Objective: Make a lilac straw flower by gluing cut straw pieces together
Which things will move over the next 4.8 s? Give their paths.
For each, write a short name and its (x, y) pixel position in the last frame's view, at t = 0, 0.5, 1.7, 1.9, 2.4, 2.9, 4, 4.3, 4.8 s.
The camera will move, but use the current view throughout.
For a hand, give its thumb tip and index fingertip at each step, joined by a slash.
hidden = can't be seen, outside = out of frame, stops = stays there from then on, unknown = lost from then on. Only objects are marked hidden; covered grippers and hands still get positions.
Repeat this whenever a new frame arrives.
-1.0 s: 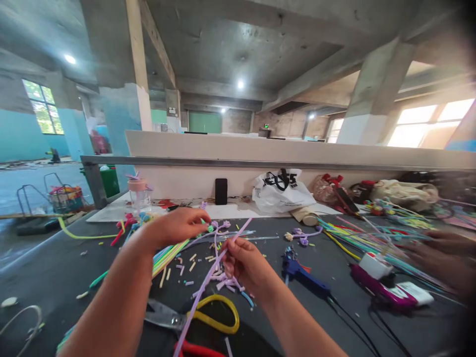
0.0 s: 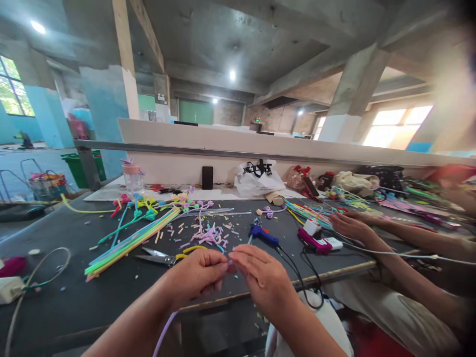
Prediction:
lilac fuzzy straw (pipe cleaner): (195, 291) (189, 295) (205, 301) (193, 298) (225, 269) (223, 276) (207, 299) (220, 263) (199, 287)
left hand: (234, 264)/(230, 278) (226, 258)/(221, 268) (230, 263)/(226, 271) (224, 261)/(218, 268) (221, 276)/(221, 282) (222, 275)/(220, 279) (215, 266)/(221, 266) (218, 267)/(222, 268) (222, 254)/(214, 270)
right hand: (244, 263)/(228, 257) (234, 260)/(226, 261) (228, 259)/(226, 259) (234, 273)/(226, 272) (229, 268)/(225, 276) (229, 275)/(233, 287) (221, 266)/(220, 277) (219, 268)/(220, 281) (222, 261)/(218, 259)

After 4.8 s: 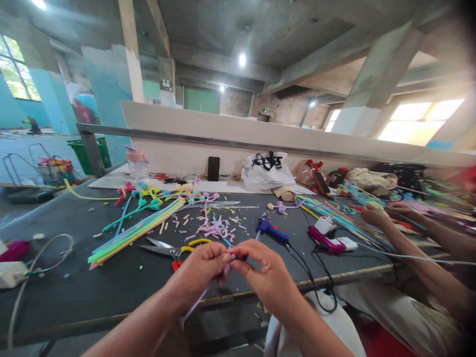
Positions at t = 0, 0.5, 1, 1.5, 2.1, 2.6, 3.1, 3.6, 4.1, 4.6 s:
lilac fuzzy straw (pipe cleaner): (210, 288) (232, 262) (234, 278) (232, 276) (232, 277) (233, 268) (231, 260) (217, 281) (237, 315) (233, 277)
left hand: (235, 253)/(226, 270) (233, 262)/(229, 274) (228, 278)/(232, 288) (225, 273)/(229, 280) (226, 276)/(228, 283) (227, 268)/(230, 274) (229, 259)/(230, 262) (226, 255)/(225, 253) (231, 259)/(226, 266) (237, 272)/(237, 276)
right hand: (235, 261)/(231, 258) (241, 257)/(240, 264) (237, 280)/(238, 288) (233, 278)/(236, 286) (238, 281)/(237, 288) (238, 271)/(237, 280) (232, 267)/(227, 273) (225, 262)/(221, 265) (226, 264)/(230, 278) (234, 260)/(234, 268)

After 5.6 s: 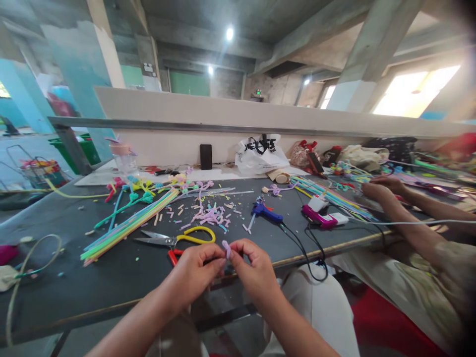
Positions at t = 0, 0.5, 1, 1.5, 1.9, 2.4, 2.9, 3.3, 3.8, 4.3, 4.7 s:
lilac fuzzy straw (pipe cleaner): (227, 254) (207, 280) (222, 276) (221, 269) (219, 272) (220, 275) (226, 280) (223, 268) (225, 262) (225, 257) (234, 270)
left hand: (225, 261)/(228, 263) (201, 262)/(207, 271) (208, 313)/(230, 313) (202, 277)/(215, 273) (198, 279)/(211, 280) (203, 274)/(212, 283) (215, 285)/(232, 264) (211, 274)/(229, 266) (215, 280)/(229, 276) (221, 278)/(231, 276) (236, 307)/(247, 307)
right hand: (229, 250)/(228, 255) (231, 254)/(231, 264) (230, 257)/(231, 266) (228, 272)/(231, 282) (224, 273)/(226, 280) (227, 279)/(227, 282) (222, 270)/(225, 274) (223, 265)/(225, 269) (227, 260)/(228, 264) (230, 261)/(232, 264) (231, 256)/(233, 260)

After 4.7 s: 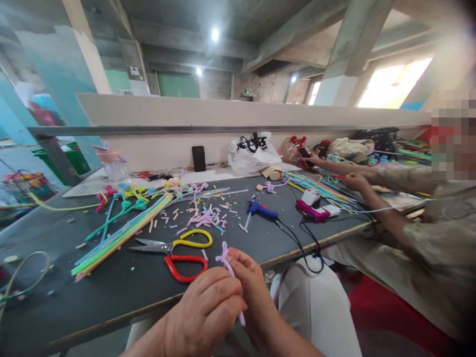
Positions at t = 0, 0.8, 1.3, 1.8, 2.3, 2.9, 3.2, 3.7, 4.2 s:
lilac fuzzy straw (pipe cleaner): (230, 271) (199, 247) (229, 258) (226, 238) (218, 242) (204, 263) (203, 259) (201, 260) (193, 268)
left hand: (233, 308)/(244, 306) (174, 230)/(165, 235) (223, 275)/(227, 262) (218, 276)/(222, 277) (221, 274)/(215, 273) (216, 262)/(215, 276) (213, 256)/(212, 272) (221, 265)/(217, 277) (209, 261)/(207, 277)
right hand: (227, 257)/(229, 261) (223, 264)/(224, 270) (217, 269)/(222, 274) (218, 275)/(225, 281) (214, 283)/(212, 291) (213, 297)/(213, 307) (226, 273)/(225, 287) (221, 275)/(220, 271) (224, 266)/(225, 269)

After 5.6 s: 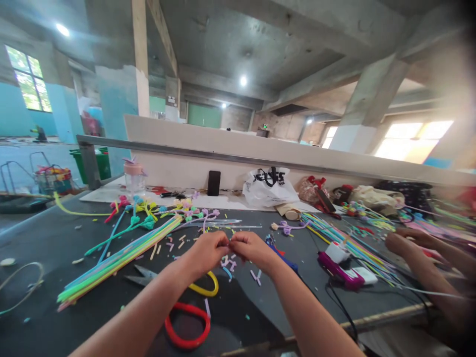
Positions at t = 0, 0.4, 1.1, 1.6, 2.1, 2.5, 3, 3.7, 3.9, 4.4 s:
lilac fuzzy straw (pipe cleaner): (229, 244) (216, 238) (217, 243) (220, 241) (219, 241) (212, 254) (221, 250) (221, 249) (222, 247) (211, 250)
blue hot glue gun: (280, 255) (280, 255) (280, 255) (280, 255) (280, 255) (280, 255) (280, 255) (280, 255) (280, 255) (270, 251)
left hand: (230, 250)/(230, 255) (218, 236)/(214, 248) (217, 244)/(213, 254) (219, 243)/(216, 254) (222, 241)/(218, 252) (223, 243)/(219, 250) (227, 243)/(223, 249) (227, 246)/(221, 255) (226, 245)/(222, 251) (213, 244)/(214, 241)
right hand: (228, 244)/(233, 252) (217, 231)/(220, 240) (217, 239)/(220, 243) (221, 233)/(223, 240) (222, 233)/(221, 237) (222, 234)/(223, 240) (223, 235)/(226, 241) (223, 238)/(228, 244) (233, 230)/(230, 234) (277, 262)/(275, 249)

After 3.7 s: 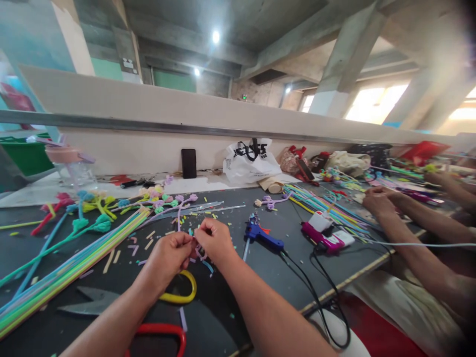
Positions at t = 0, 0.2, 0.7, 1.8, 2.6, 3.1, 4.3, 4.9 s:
lilac fuzzy straw (pipe cleaner): (194, 244) (194, 243) (180, 249) (185, 247) (184, 249) (184, 250) (184, 248) (182, 246)
blue hot glue gun: (262, 236) (262, 236) (254, 231) (233, 267) (233, 266) (234, 264) (239, 254) (248, 247)
left hand: (201, 240)/(195, 252) (198, 240)/(195, 246) (183, 241)/(184, 237) (189, 238)/(187, 241) (191, 240)/(189, 244) (192, 239)/(187, 243) (187, 238)/(184, 240) (183, 239)/(183, 232)
right hand: (196, 230)/(202, 237) (208, 218)/(205, 224) (262, 242)/(259, 228) (213, 271)/(219, 281) (209, 272)/(217, 280) (211, 271)/(220, 277) (220, 263)/(229, 265) (239, 261)/(243, 243)

